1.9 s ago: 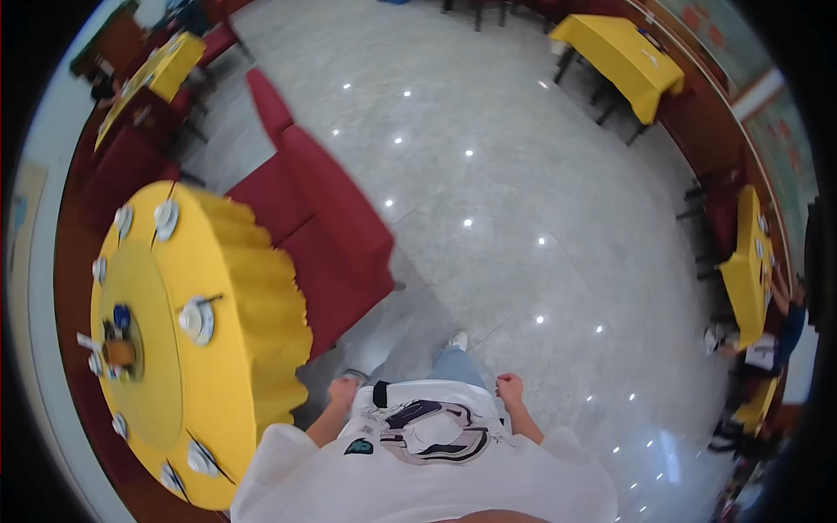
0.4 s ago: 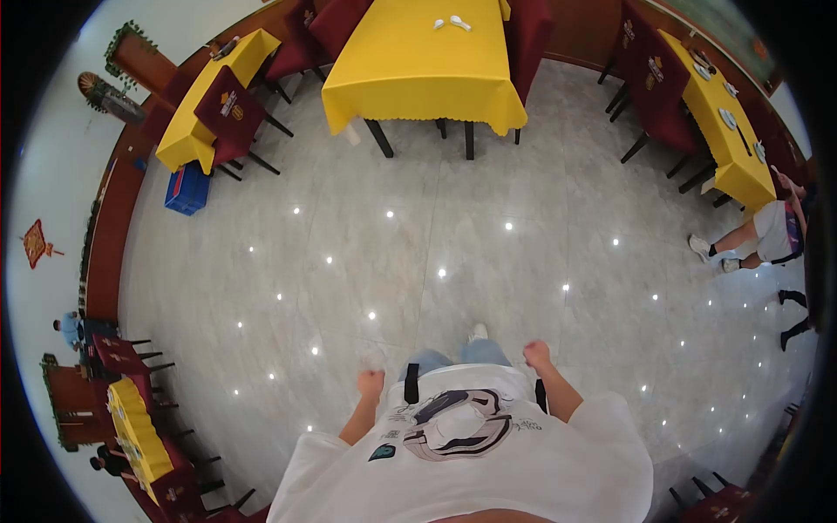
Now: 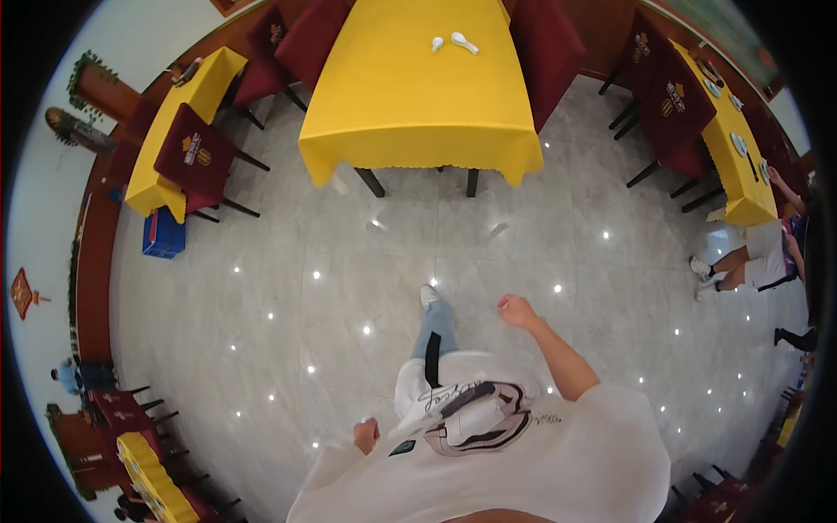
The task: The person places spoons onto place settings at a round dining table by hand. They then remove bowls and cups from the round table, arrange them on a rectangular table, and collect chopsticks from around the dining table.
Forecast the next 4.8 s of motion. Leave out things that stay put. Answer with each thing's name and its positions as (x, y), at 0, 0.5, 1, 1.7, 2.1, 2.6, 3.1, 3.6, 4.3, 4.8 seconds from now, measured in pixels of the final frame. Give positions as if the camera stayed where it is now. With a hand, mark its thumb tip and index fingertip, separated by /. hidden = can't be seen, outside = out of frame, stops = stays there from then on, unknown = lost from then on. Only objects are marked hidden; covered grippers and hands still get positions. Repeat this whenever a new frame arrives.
stack of white ceramic spoons: (463, 42) (463, 42) (460, 39) (439, 66) (319, 195) (254, 373) (232, 463) (226, 518) outside outside
white ceramic spoon: (437, 43) (437, 43) (437, 41) (390, 87) (318, 245) (270, 384) (241, 466) outside outside outside
left hand: (374, 417)/(374, 424) (384, 135)/(383, 147) (439, 43)/(425, 49) (397, 81)/(394, 87) (322, 233)/(327, 237) (261, 382)/(269, 378) (235, 467)/(240, 463) outside outside outside
right hand: (501, 313)/(500, 309) (488, 136)/(490, 136) (461, 40)/(473, 36) (435, 65)/(435, 65) (322, 203)/(324, 202) (256, 384)/(257, 379) (231, 471)/(231, 468) outside outside outside

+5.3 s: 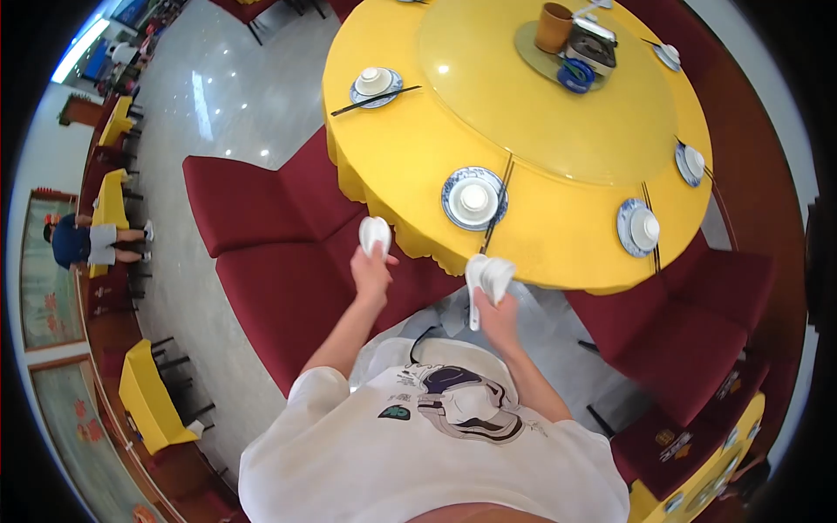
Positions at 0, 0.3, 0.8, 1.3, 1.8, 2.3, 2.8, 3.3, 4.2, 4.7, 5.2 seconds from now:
stack of white ceramic spoons: (493, 278) (523, 276) (531, 295) (536, 296) (600, 301) (628, 296) (635, 296) (667, 390) (730, 387) (745, 355) (782, 263)
white ceramic spoon: (374, 237) (333, 125) (347, 78) (337, 74) (459, 175) (508, 187) (508, 187) hidden hidden hidden hidden
white ceramic spoon: (473, 284) (507, 283) (514, 298) (519, 294) (583, 299) (617, 289) (615, 255) (632, 247) stops
white ceramic spoon: hidden hidden hidden hidden hidden hidden hidden hidden (729, 389) (724, 367) (762, 297)
left hand: (378, 242)/(382, 242) (336, 134)/(339, 135) (344, 84)/(341, 85) (341, 82)/(335, 86) (450, 177)/(446, 180) (561, 245)/(554, 238) (614, 259)/(612, 266) (629, 242)/(623, 248) (725, 392)/(723, 391) (721, 365)/(720, 366) (759, 298)/(759, 302)
right hand: (477, 293)/(475, 289) (506, 284)/(506, 288) (513, 296)/(508, 301) (516, 297)/(512, 302) (584, 306)/(581, 312) (618, 301)/(613, 299) (628, 297)/(625, 297) (660, 392)/(654, 394) (726, 396)/(724, 392) (742, 365)/(739, 365) (781, 270)/(778, 272)

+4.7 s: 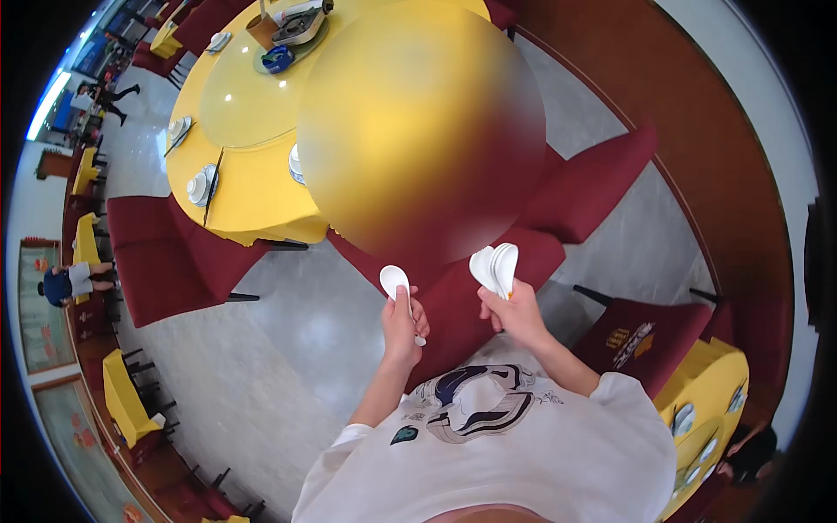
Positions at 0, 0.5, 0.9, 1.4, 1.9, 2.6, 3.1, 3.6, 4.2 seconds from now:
stack of white ceramic spoons: (497, 269) (631, 103) (640, 78) (654, 52) (602, 9) outside outside outside outside
white ceramic spoon: (398, 289) (560, 160) (598, 112) hidden hidden (415, 75) stops
left hand: (401, 286)/(415, 292) (559, 167)/(564, 174) (599, 120)/(603, 122) (573, 79)/(577, 79) (442, 84)/(445, 87) (411, 56)/(409, 67) outside outside outside
right hand: (484, 290)/(483, 291) (628, 113)/(623, 120) (641, 85)/(637, 90) (656, 58)/(656, 61) (603, 15)/(603, 19) outside outside outside outside

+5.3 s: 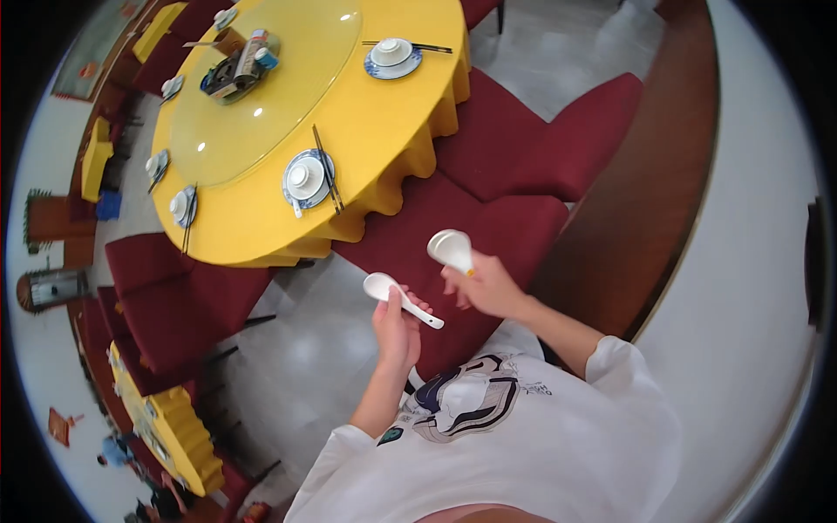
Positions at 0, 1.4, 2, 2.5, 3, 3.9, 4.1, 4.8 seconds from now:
stack of white ceramic spoons: (452, 251) (594, 22) outside outside outside hidden hidden hidden
white ceramic spoon: (395, 297) (579, 67) (544, 46) (421, 71) (397, 69) stops
white ceramic spoon: hidden (588, 26) (604, 1) outside outside outside outside outside
left hand: (393, 288)/(407, 290) (586, 74)/(585, 80) (551, 54)/(549, 53) (431, 76)/(428, 82) (392, 73)/(392, 80) outside outside outside
right hand: (447, 272)/(445, 272) (597, 31)/(599, 38) (610, 2)/(612, 7) outside outside outside outside outside

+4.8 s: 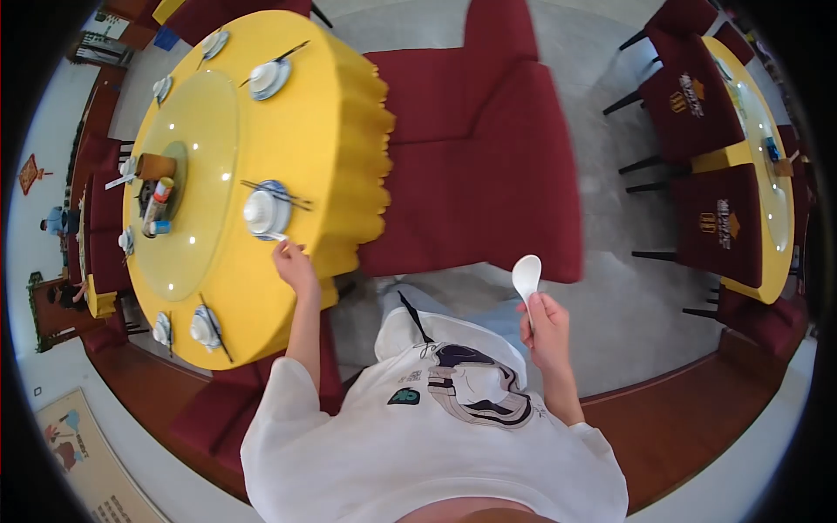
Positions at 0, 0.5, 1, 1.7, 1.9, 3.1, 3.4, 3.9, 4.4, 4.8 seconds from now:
white ceramic spoon: (527, 280) (632, 184) (571, 17) outside outside (294, 54) (272, 86) (277, 85) stops
left hand: (294, 244)/(291, 244) (642, 199)/(644, 213) (578, 26)/(588, 34) outside outside (306, 49)/(310, 52) (283, 81)/(289, 82) (288, 74)/(290, 89) (239, 7)/(233, 14) (228, 10)/(219, 15)
right hand: (533, 295)/(519, 306) (648, 215)/(635, 218) (668, 106)/(665, 115) outside outside outside outside outside outside outside

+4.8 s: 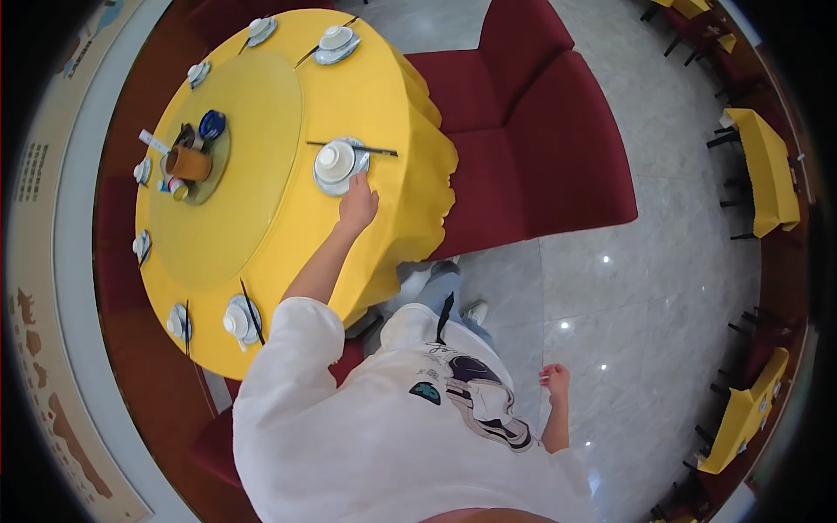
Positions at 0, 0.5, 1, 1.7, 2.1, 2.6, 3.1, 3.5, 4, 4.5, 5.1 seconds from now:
left hand: (374, 192)/(363, 174) (365, 171)/(364, 158) (375, 183)/(370, 177) (425, 263)/(418, 267) (484, 311)/(476, 318) (513, 340)/(503, 343) (505, 343)/(500, 348) (527, 296)/(526, 301) (587, 289)/(582, 295) (597, 209)/(594, 214) (568, 30)/(567, 36)
right hand: (551, 368)/(544, 369) (552, 344)/(545, 344) (557, 328)/(550, 329) (567, 338)/(561, 340) (640, 308)/(634, 309) (780, 415)/(773, 427) (773, 411)/(766, 424) (800, 342)/(790, 352) unknown

